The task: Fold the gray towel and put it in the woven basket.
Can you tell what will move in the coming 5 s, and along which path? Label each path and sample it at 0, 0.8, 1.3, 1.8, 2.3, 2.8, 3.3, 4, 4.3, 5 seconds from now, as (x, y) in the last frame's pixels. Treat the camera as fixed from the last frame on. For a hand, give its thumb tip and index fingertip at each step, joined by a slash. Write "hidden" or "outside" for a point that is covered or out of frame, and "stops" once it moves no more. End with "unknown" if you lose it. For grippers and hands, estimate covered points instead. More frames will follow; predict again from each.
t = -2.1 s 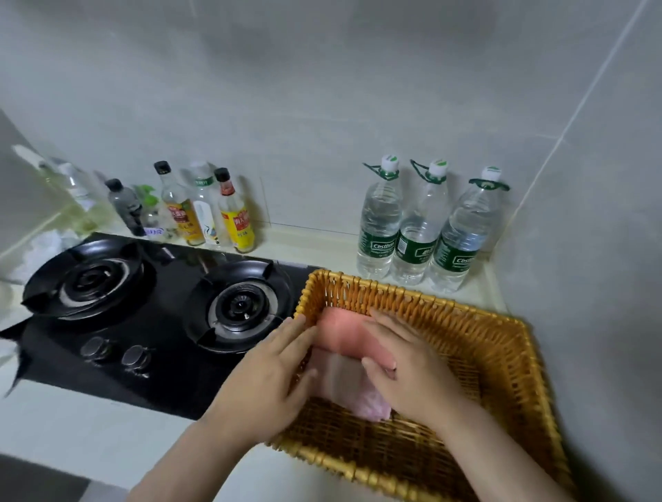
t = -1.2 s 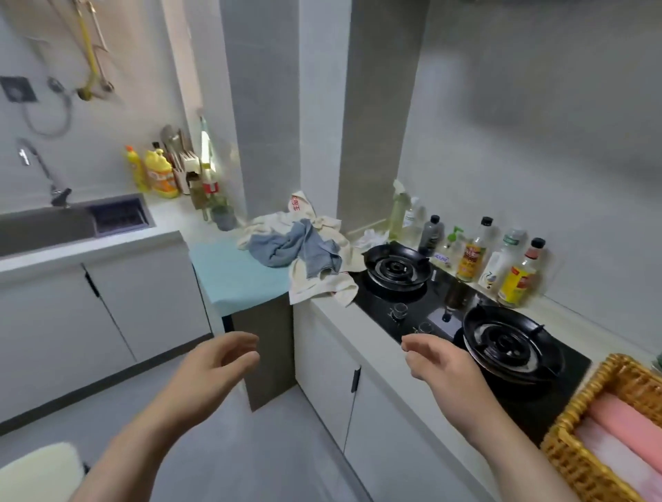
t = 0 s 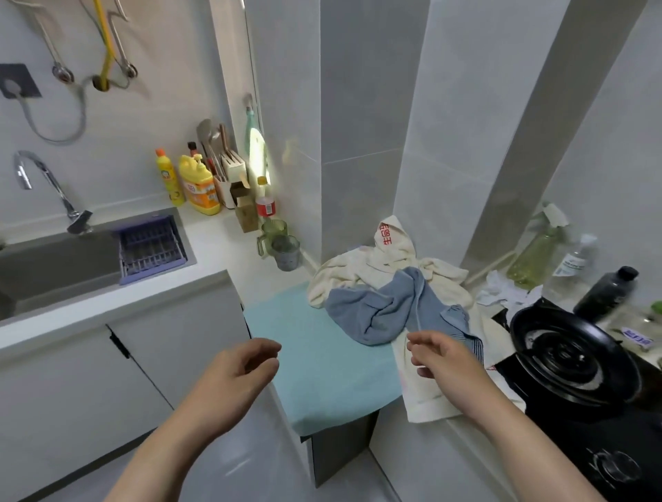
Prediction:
blue-gray towel with dark pattern: (401, 308) (401, 308) (395, 313) (392, 317) (383, 319) (303, 341) (286, 346) (292, 350) (294, 353) (282, 342)
left hand: (274, 361)/(286, 349) (340, 288)/(346, 293) (378, 309)/(379, 307) (366, 306)/(369, 308) (356, 306)/(352, 311) (284, 297)/(272, 309) (255, 267)/(254, 275) (278, 324)/(281, 320) (279, 336)/(285, 336) (286, 284)/(285, 291)
right hand: (414, 348)/(406, 337) (390, 339)/(403, 327) (398, 325)/(418, 314) (404, 329)/(402, 339) (381, 341)/(378, 350) (316, 347)/(313, 354) (340, 359)/(342, 351) (314, 359)/(321, 340) (335, 362)/(331, 356) (309, 311)/(309, 291)

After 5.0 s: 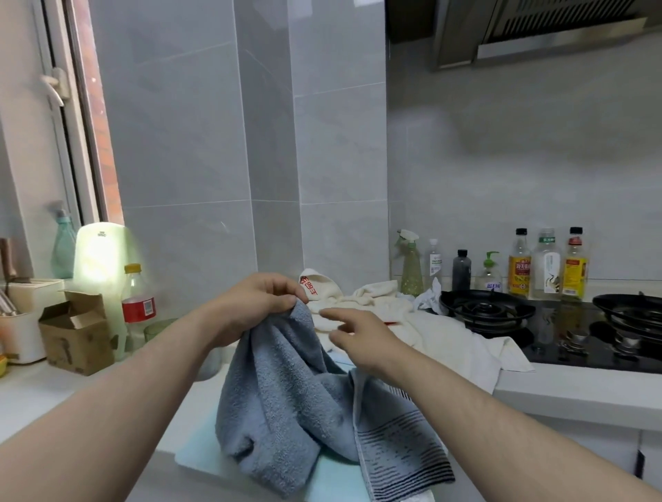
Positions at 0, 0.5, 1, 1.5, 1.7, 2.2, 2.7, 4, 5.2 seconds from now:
blue-gray towel with dark pattern: (316, 406) (304, 387) (321, 386) (320, 441) (316, 440) (340, 411) (335, 411) (338, 461) (349, 450)
left hand: (294, 304)/(306, 304) (258, 268)/(278, 275) (241, 279)/(251, 283) (314, 361)/(324, 361) (308, 356)/(315, 355) (251, 372)/(236, 369) (256, 343)/(261, 340) (340, 409)/(343, 424) (326, 415)/(324, 426)
right hand: (332, 334)/(316, 314) (327, 341)/(339, 344) (415, 327)/(439, 341) (330, 383)/(323, 365) (330, 372)/(335, 384) (410, 335)/(406, 350) (420, 349)/(413, 347) (349, 405)/(352, 417) (379, 371)/(367, 362)

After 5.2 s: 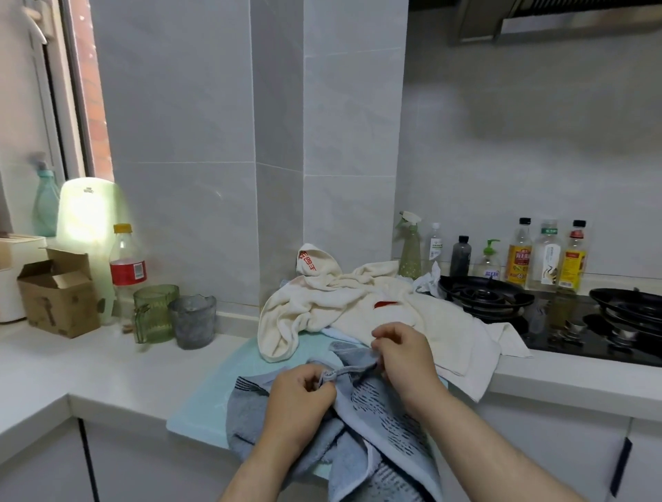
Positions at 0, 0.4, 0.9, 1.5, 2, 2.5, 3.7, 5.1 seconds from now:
blue-gray towel with dark pattern: (350, 424) (346, 420) (348, 425) (349, 418) (351, 416) (349, 417) (347, 304) (336, 286)
left hand: (328, 389)/(325, 399) (327, 387)/(338, 389) (326, 389)/(336, 391) (327, 391)/(339, 391) (335, 394)/(343, 389) (331, 395)/(344, 386) (170, 164)/(181, 177) (200, 180)/(205, 176)
right hand: (383, 347)/(371, 337) (389, 354)/(371, 357) (374, 367)/(396, 373) (399, 356)/(389, 359) (393, 304)/(394, 336) (410, 326)/(413, 334) (505, 200)/(564, 204) (481, 171)/(485, 173)

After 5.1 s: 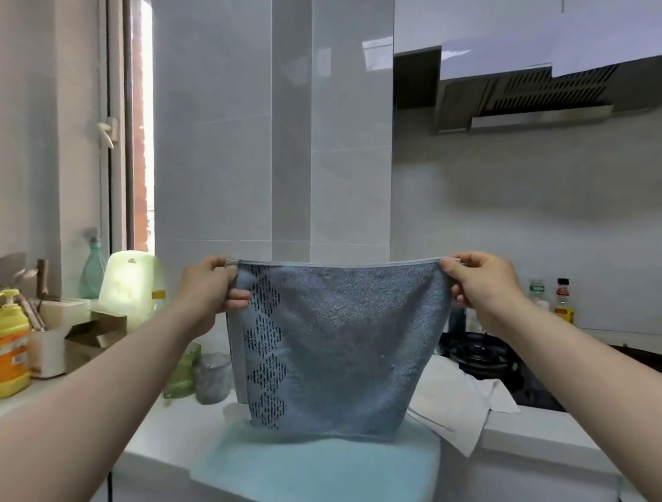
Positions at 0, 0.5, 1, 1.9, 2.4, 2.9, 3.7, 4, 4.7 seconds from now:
blue-gray towel with dark pattern: (333, 350) (344, 394) (343, 446) (341, 436) (342, 435) (342, 434) (344, 427) (343, 445) (339, 455)
left hand: (233, 269)/(236, 264) (260, 300)/(261, 295) (283, 359)/(282, 347) (257, 461)/(261, 450) (234, 494)/(230, 491) (245, 477)/(240, 482) (245, 471)/(251, 468) (239, 495)/(239, 495) outside
right hand: (441, 260)/(443, 261) (422, 291)/(423, 293) (395, 372)/(397, 355) (404, 469)/(393, 445) outside (440, 476)/(427, 460) (452, 478)/(452, 472) outside outside

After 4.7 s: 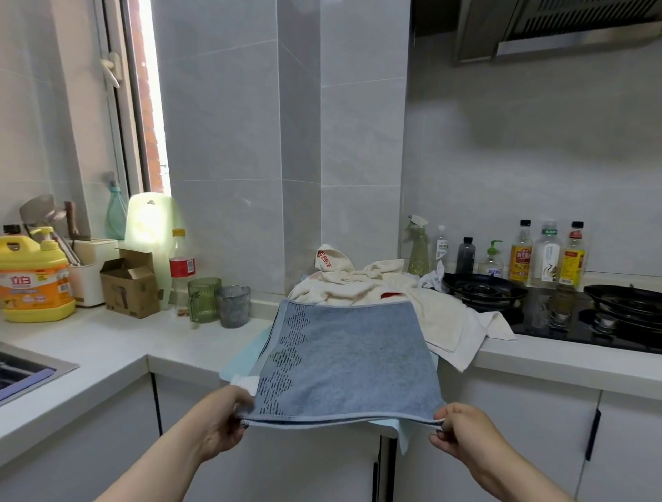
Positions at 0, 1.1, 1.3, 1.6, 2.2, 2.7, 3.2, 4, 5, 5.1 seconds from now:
blue-gray towel with dark pattern: (346, 362) (345, 359) (344, 357) (341, 371) (341, 396) (337, 380) (335, 382) (336, 376) (320, 361) (318, 361)
left hand: (249, 408)/(249, 405) (242, 397)/(259, 384) (238, 408)/(260, 391) (229, 388)/(237, 386) (229, 372)/(231, 383) (255, 342)/(259, 349) (258, 352)/(267, 357) (263, 335)/(262, 343) (223, 381)/(223, 383) (221, 383)/(226, 384)
right hand: (451, 436)/(436, 423) (452, 395)/(438, 389) (454, 388)/(444, 384) (462, 380)/(453, 384) (471, 386)/(460, 386) (424, 346)/(411, 338) (409, 340)/(403, 348) (406, 334)/(407, 338) (406, 370)/(406, 374) (407, 373)/(407, 376)

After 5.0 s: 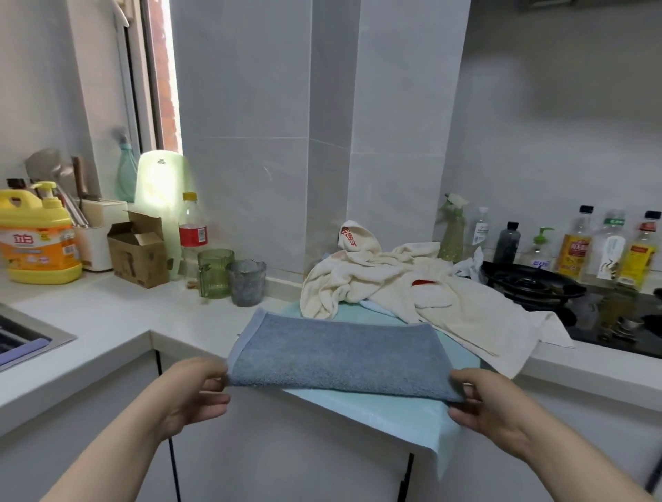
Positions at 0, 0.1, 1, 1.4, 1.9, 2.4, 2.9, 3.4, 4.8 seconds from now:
blue-gray towel with dark pattern: (343, 357) (341, 357) (341, 362) (346, 361) (365, 359) (428, 375) (404, 370) (382, 374) (361, 367)
left hand: (230, 371)/(230, 373) (228, 373)/(234, 374) (232, 359)/(218, 359) (356, 370)/(339, 334) (369, 370)/(357, 332) (448, 403)/(421, 348) (348, 298)/(368, 316) (353, 306)/(367, 323) (356, 329)/(362, 322)
right hand: (448, 378)/(447, 382) (449, 381)/(448, 385) (449, 398)/(460, 389) (433, 360)/(426, 347) (453, 357)/(448, 326) (533, 378)/(520, 343) (449, 299)/(446, 292) (381, 323)/(382, 306) (387, 324)/(382, 319)

